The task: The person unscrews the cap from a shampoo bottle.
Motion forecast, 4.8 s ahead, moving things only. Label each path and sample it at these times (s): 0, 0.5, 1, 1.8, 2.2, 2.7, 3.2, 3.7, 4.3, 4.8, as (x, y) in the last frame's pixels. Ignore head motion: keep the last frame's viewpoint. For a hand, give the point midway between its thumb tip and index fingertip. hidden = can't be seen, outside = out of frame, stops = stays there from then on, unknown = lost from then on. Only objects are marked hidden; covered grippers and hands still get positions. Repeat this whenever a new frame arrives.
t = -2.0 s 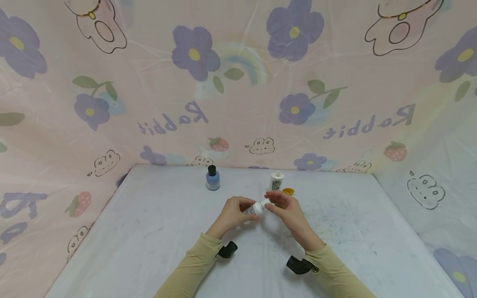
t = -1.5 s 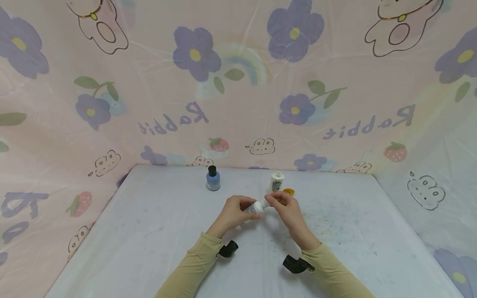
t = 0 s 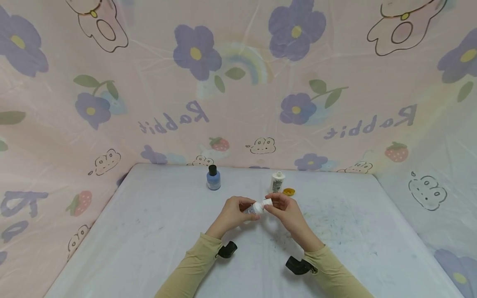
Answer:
small white shampoo bottle: (255, 208) (255, 208) (256, 207) (270, 204) (275, 199) (276, 198) (276, 197) (276, 199) (276, 199) hidden
white bottle cap: (268, 202) (272, 201) (280, 199) (294, 205) (293, 204) (292, 203) (291, 202) (291, 205) hidden hidden
left hand: (262, 213) (261, 212) (262, 210) (276, 205) (281, 200) (282, 199) (281, 198) (267, 204) (233, 203) (208, 188)
right hand: (267, 203) (272, 202) (280, 199) (295, 205) (293, 204) (294, 204) (294, 202) (300, 206) (284, 198) (249, 187)

